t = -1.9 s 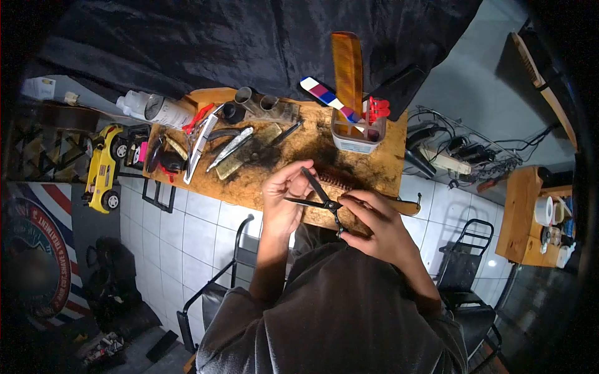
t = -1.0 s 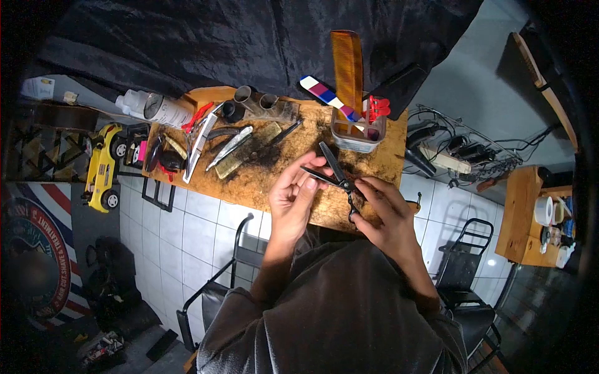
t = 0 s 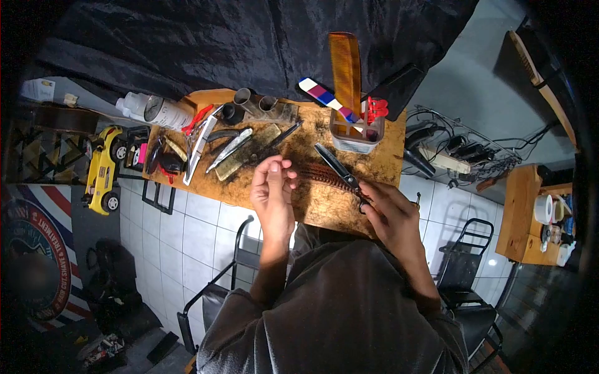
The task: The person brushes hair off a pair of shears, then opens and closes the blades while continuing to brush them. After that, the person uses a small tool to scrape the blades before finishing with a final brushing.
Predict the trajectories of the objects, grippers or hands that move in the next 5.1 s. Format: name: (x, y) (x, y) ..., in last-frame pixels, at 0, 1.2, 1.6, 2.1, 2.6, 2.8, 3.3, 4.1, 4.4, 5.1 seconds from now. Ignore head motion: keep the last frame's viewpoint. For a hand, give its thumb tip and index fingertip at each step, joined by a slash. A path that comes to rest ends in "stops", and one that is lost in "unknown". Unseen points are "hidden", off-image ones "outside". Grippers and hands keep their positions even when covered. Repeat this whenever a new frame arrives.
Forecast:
black thinning shears: (348, 180) (331, 202) (334, 196) (335, 190) (345, 183) (349, 183) (341, 188) (334, 201) (334, 199) (348, 185)
left hand: (276, 166)/(278, 157) (306, 179)/(304, 163) (290, 166)/(297, 158) (267, 155)/(278, 149) (283, 161)/(284, 152) (285, 162)/(290, 150) (305, 174)/(306, 159) (290, 171)/(301, 160) (271, 159)/(289, 154) (309, 175)/(315, 151)
right hand: (363, 213)/(364, 184) (346, 234)/(345, 200) (349, 225)/(346, 197) (351, 219)/(348, 191) (353, 214)/(356, 184) (354, 219)/(357, 184) (354, 218)/(354, 185) (349, 232)/(346, 197) (352, 228)/(348, 198) (359, 217)/(361, 188)

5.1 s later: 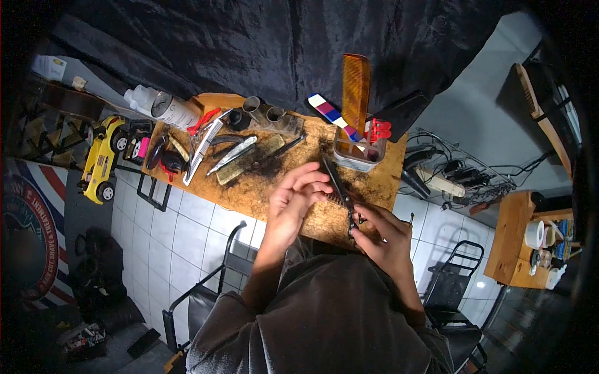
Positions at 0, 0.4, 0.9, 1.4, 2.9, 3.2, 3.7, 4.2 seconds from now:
black thinning shears: (345, 201) (342, 198) (357, 184) (367, 159) (356, 155) (356, 155) (356, 155) hidden
wooden brush with brown bristles: (353, 204) (353, 204) (353, 204) (353, 204) (361, 205) (346, 197) (342, 195) (335, 186)
left hand: (311, 188)/(318, 166) (343, 207)/(348, 196) (353, 183)/(362, 182) (338, 154)/(325, 135) (340, 180)/(334, 167) (342, 211)/(338, 201) (325, 230)/(323, 221) (310, 233)/(306, 225)
right hand: (354, 233)/(359, 205) (357, 233)/(355, 206) (370, 220)/(368, 196) (386, 172)/(386, 147) (381, 202)/(388, 189) (371, 223)/(379, 207) (371, 226)/(377, 214) (355, 228)/(362, 219)

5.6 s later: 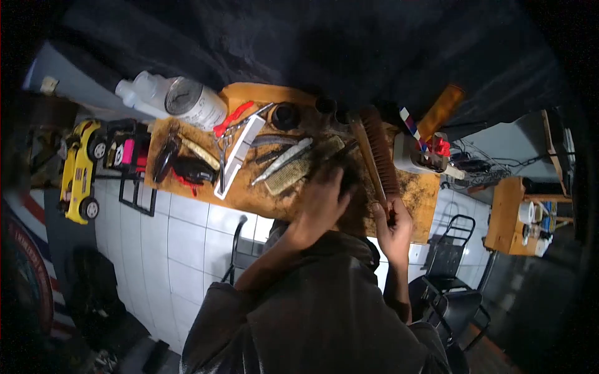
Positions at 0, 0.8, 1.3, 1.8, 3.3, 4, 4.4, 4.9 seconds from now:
wooden brush with brown bristles: (376, 161) (390, 183) (389, 189) (395, 191) (356, 162) (280, 203) (288, 200) (296, 196)
dark pointed barber shears: (343, 152) (343, 152) (353, 154) (356, 156) (287, 188) (290, 163) (297, 164) (305, 173)
left hand: (350, 190)/(341, 161) (335, 172)/(329, 160) (343, 163)/(339, 171) (344, 170)/(343, 157) (272, 187)/(294, 189) (280, 165)/(301, 161) (286, 168)/(301, 161) (289, 184)/(305, 178)
right hand: (377, 205)/(380, 206) (355, 209)/(359, 213) (360, 216)/(362, 222) (372, 228)/(372, 226) (349, 203)/(370, 182) (300, 228)/(310, 199) (305, 228)/(317, 196) (309, 226)/(322, 197)

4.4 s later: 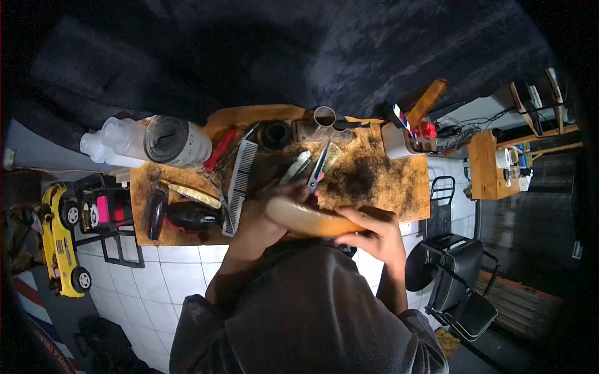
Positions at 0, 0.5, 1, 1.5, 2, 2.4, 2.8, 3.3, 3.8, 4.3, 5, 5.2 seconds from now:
wooden brush with brown bristles: (316, 221) (324, 215) (321, 192) (301, 201) (315, 198) (323, 199) (329, 206) (322, 195) (328, 194) (359, 182) (379, 175) (324, 229)
dark pointed barber shears: (314, 182) (326, 190) (327, 187) (327, 184) (339, 191) (339, 190) (341, 186) (337, 180) (332, 181) (311, 182) (329, 197) (324, 191)
left hand: (305, 190)/(316, 178) (316, 206)/(327, 194) (305, 199)/(306, 182) (312, 188)/(301, 165) (330, 204)/(325, 181) (314, 195)/(310, 177) (324, 191)/(320, 165) (316, 190)/(307, 173) (306, 184)/(298, 166) (315, 190)/(311, 164) (323, 199)/(330, 200) (315, 193)/(322, 188)
right hand: (341, 242)/(344, 209) (344, 238)/(350, 209) (333, 233)/(349, 198) (328, 248)/(337, 210) (335, 245)/(350, 207) (342, 244)/(359, 205) (347, 243)/(361, 208) (338, 237)/(353, 200) (341, 234)/(357, 201) (360, 217)/(379, 189) (379, 208)/(397, 182) (346, 245)/(357, 212)

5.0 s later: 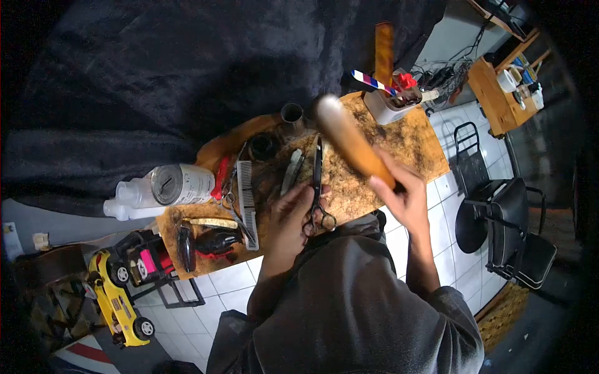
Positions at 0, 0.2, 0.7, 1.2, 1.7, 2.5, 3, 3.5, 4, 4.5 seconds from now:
wooden brush with brown bristles: (356, 146) (316, 218) (320, 215) (316, 219) (317, 219) (359, 141) (350, 143) (362, 140) (371, 127) (371, 164)
dark pointed barber shears: (316, 186) (313, 181) (308, 182) (303, 187) (307, 176) (310, 184) (316, 182) (324, 182) (330, 190) (314, 176)
left hand: (310, 190)/(321, 188) (302, 186)/(312, 180) (296, 185)/(305, 177) (281, 182)/(315, 170) (269, 176)/(314, 155) (305, 194)/(311, 166) (275, 185)/(317, 165) (268, 186)/(325, 166) (326, 207)/(330, 177) (316, 190)/(315, 172)
right hand: (369, 179)/(377, 145) (346, 227)/(343, 191) (354, 227)/(348, 198) (352, 233)/(347, 202) (350, 233)/(345, 203) (372, 178)/(380, 146) (363, 185)/(369, 151) (373, 180)/(379, 149) (379, 162)/(389, 140) (337, 211)/(342, 182)

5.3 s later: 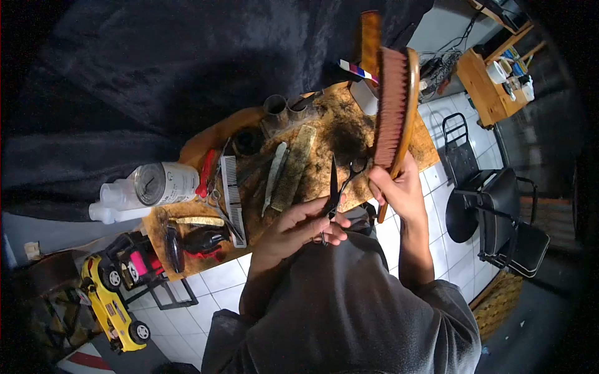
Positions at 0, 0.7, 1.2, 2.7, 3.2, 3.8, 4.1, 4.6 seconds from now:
wooden brush with brown bristles: (400, 122) (364, 158) (345, 186) (335, 195) (329, 191) (355, 161) (328, 192) (330, 195)
dark pointed barber shears: (333, 201) (311, 187) (305, 174) (282, 161) (292, 158) (292, 171) (286, 166) (280, 166)
left hand: (327, 221)/(341, 200) (312, 203)/(317, 181) (311, 206)/(317, 183) (281, 182)/(289, 153) (244, 165)/(293, 150) (298, 187)/(295, 154) (242, 167)/(292, 151) (226, 168)/(282, 147)
right hand: (370, 170)/(373, 154) (377, 188)/(381, 155) (370, 207)/(362, 177) (362, 217)/(358, 189) (352, 216)/(349, 185) (369, 196)/(367, 168) (352, 217)/(349, 188) (357, 217)/(351, 187)

